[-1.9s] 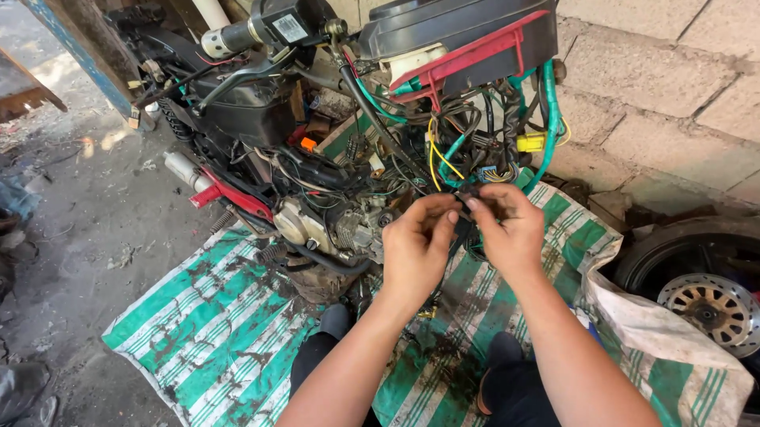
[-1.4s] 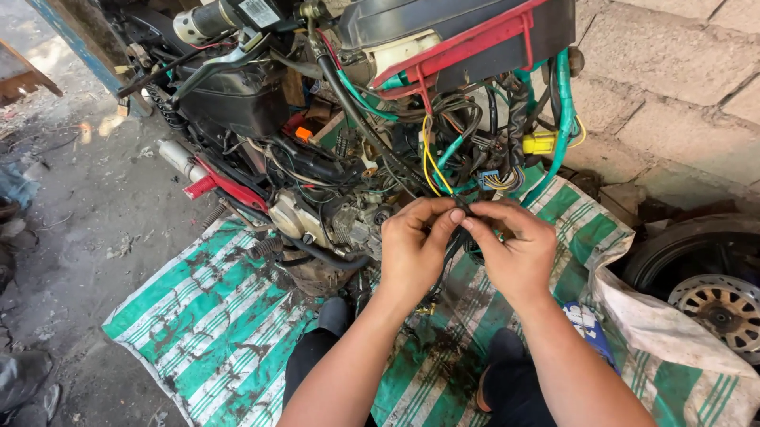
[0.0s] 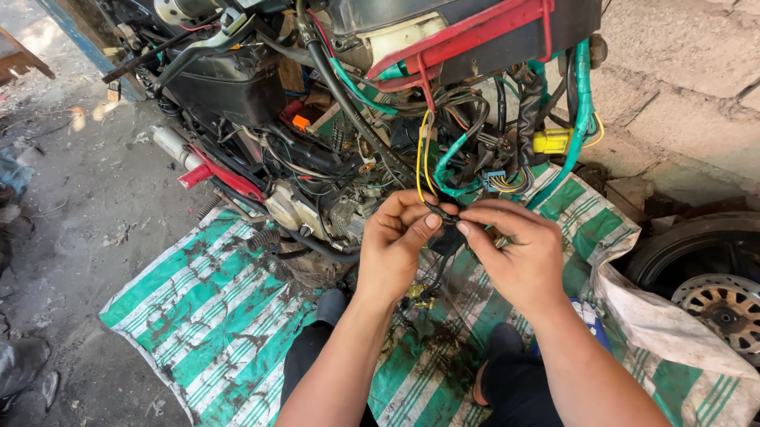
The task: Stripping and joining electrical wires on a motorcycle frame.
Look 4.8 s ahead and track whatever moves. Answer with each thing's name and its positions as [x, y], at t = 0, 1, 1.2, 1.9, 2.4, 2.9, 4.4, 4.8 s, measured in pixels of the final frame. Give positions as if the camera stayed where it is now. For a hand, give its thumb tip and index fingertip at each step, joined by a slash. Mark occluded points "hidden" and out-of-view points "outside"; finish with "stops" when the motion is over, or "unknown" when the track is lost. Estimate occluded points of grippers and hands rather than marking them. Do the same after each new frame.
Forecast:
strip of black electrical tape: [442, 213] [439, 214] [443, 213] [448, 212] [456, 207] [446, 211] [414, 227] [419, 229]
black wiring harness with small module: [448, 240] [447, 241] [453, 242] [452, 247] [467, 239] [462, 247] [454, 243] [451, 248]
left hand: [438, 215]/[437, 203] [431, 214]/[431, 201] [445, 225]/[438, 198] [437, 225]/[442, 194] [450, 221]/[450, 196] [438, 226]/[439, 194] [403, 253]/[406, 228] [404, 251]/[416, 237]
right hand: [466, 220]/[464, 211] [471, 221]/[458, 206] [463, 225]/[464, 204] [466, 224]/[469, 209] [475, 218]/[469, 205] [492, 225]/[485, 220] [502, 226]/[476, 205] [492, 216]/[474, 208]

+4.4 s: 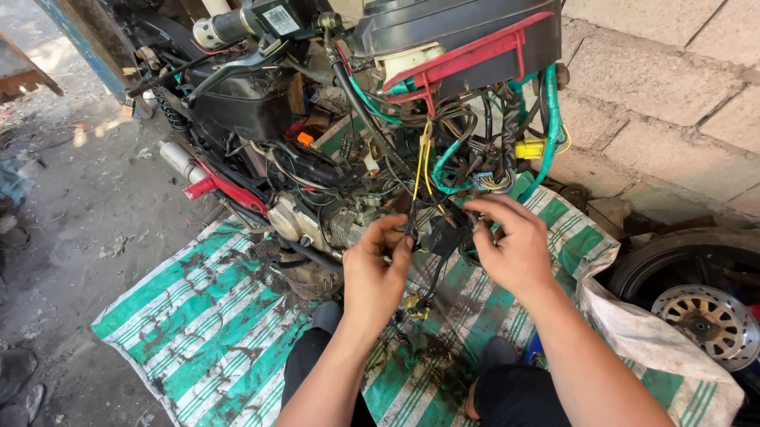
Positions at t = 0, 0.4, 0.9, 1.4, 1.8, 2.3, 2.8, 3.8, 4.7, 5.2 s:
yellow wire: [418, 176] [424, 173] [428, 143] [424, 142] [431, 144] [427, 148] [431, 151] [427, 187] stops
strip of black electrical tape: [412, 223] [416, 226] [405, 201] [409, 181] [419, 159] [425, 170] [411, 193] [382, 233] [394, 217] hidden
left hand: [403, 243]/[405, 221] [403, 243]/[414, 232] [388, 212]/[397, 202] [386, 167]/[403, 170] [391, 210]/[400, 192] [402, 167]/[403, 154] [389, 199]/[388, 200] [345, 268]/[352, 262] [363, 311]/[319, 227] [369, 215]/[325, 169]
right hand: [486, 220]/[465, 201] [478, 209]/[463, 200] [414, 191]/[410, 196] [425, 181]/[425, 188] [444, 161]/[441, 166] [433, 178]/[433, 181] [429, 182]/[426, 187] [437, 189]/[425, 187] [431, 185]/[422, 184] [432, 192]/[421, 188]

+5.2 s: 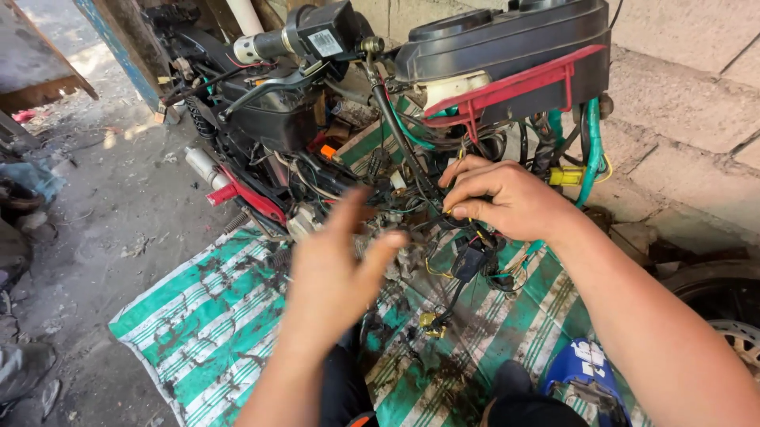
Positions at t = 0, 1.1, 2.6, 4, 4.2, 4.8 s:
yellow wire: [451, 208] [452, 213] [458, 182] [468, 176] [465, 184] [443, 212]
strip of black electrical tape: hidden [426, 233] [437, 223] [453, 209] [438, 213] [424, 222]
left hand: [401, 236]/[359, 188] [424, 240]/[412, 223] [426, 232]/[424, 201] [452, 212]/[467, 207] [425, 213]/[419, 194] [417, 218]/[399, 210]
right hand: [461, 214]/[450, 210] [445, 223]/[439, 215] [449, 223]/[442, 225] [455, 196]/[446, 205] [454, 204]/[447, 205] [449, 206]/[446, 211]

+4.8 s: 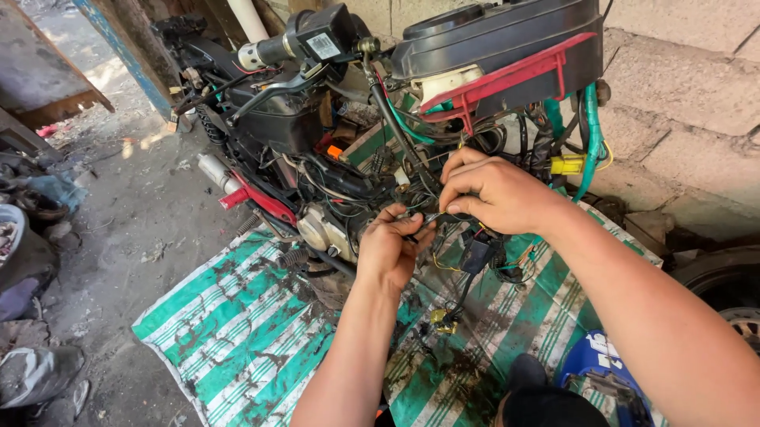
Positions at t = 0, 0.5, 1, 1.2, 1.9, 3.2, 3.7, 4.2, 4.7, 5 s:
yellow wire: [442, 210] [435, 209] [444, 207] [446, 204] [443, 218] [453, 206] [465, 204] [468, 201] [456, 164] [476, 159]
strip of black electrical tape: [426, 221] [412, 214] [424, 218] [423, 231] [427, 245] hidden hidden hidden hidden hidden
left hand: [419, 217]/[401, 210] [394, 208]/[387, 208] [405, 228]/[401, 210] [401, 249]/[415, 230] [413, 245]/[416, 278] [269, 403]/[265, 379] unknown
right hand: [448, 204]/[445, 209] [444, 207]/[440, 210] [448, 205]/[447, 208] [451, 199]/[450, 204] [448, 212]/[449, 213] [459, 217]/[453, 209] [465, 212]/[459, 211] [466, 209]/[462, 211] [485, 200]/[477, 188] [531, 199]/[534, 162]

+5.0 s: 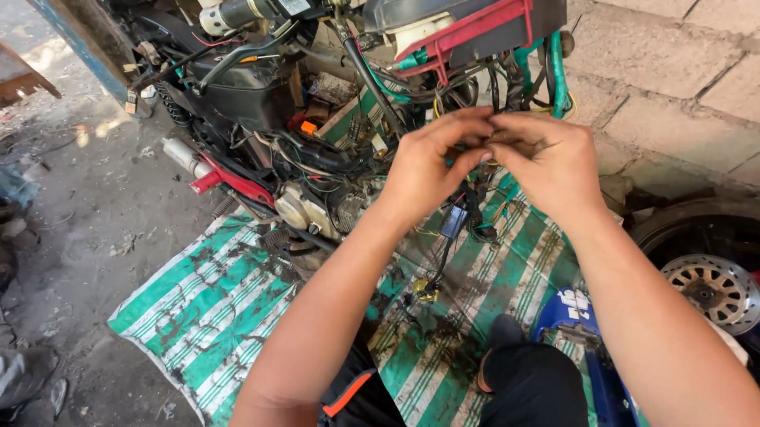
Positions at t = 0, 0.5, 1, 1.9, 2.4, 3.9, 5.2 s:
orange-handled wire stripper: [350, 394] [345, 394] [341, 400] [517, 173] [502, 168] stops
yellow wire: [439, 113] [451, 154] [430, 113] [447, 151] [440, 143] [429, 120] [428, 116]
left hand: [486, 146]/[492, 128] [443, 142]/[475, 122] [449, 164]/[457, 150] [450, 150]/[454, 139] [445, 155]/[448, 145] stops
right hand: [494, 149]/[495, 113] [337, 407]/[325, 393] [347, 405]/[343, 394] [535, 211]/[544, 143] [529, 200]/[529, 137] [535, 202]/[538, 140] [528, 200]/[535, 138]

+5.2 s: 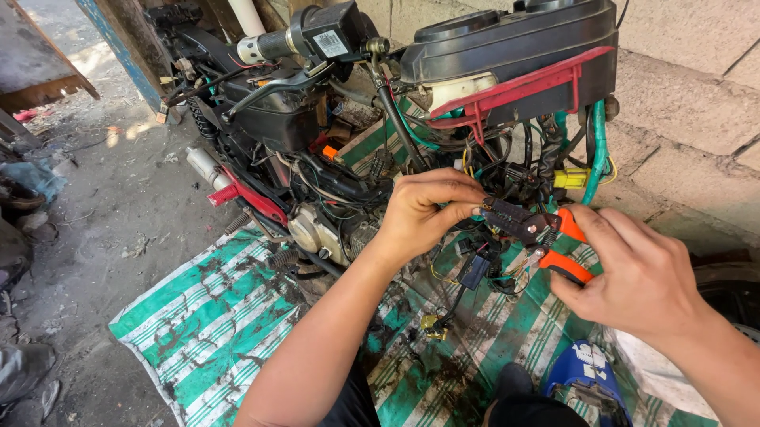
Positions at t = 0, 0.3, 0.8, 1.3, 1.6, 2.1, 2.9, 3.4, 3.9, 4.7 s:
orange-handled wire stripper: [539, 230] [539, 231] [539, 230] [539, 229] [544, 231] [542, 232] [546, 243] outside outside outside
yellow wire: [468, 170] [468, 169] [467, 170] [467, 170] [467, 169] [468, 171] [471, 173] [489, 207] [476, 190] [459, 194]
left hand: [479, 210]/[484, 201] [480, 210]/[484, 200] [481, 210]/[485, 199] [481, 210]/[485, 199] [482, 213]/[485, 200] [481, 213]/[483, 201] [484, 215]/[488, 204] [494, 213]/[499, 186] [467, 247]/[498, 236] [459, 224]/[441, 202]
right hand: [566, 265]/[579, 203] [565, 264]/[581, 202] [567, 263]/[579, 203] [570, 265]/[579, 203] [571, 266]/[580, 202] [571, 269]/[581, 205] [565, 278]/[581, 213] outside/[404, 415] outside [504, 246]/[520, 233]

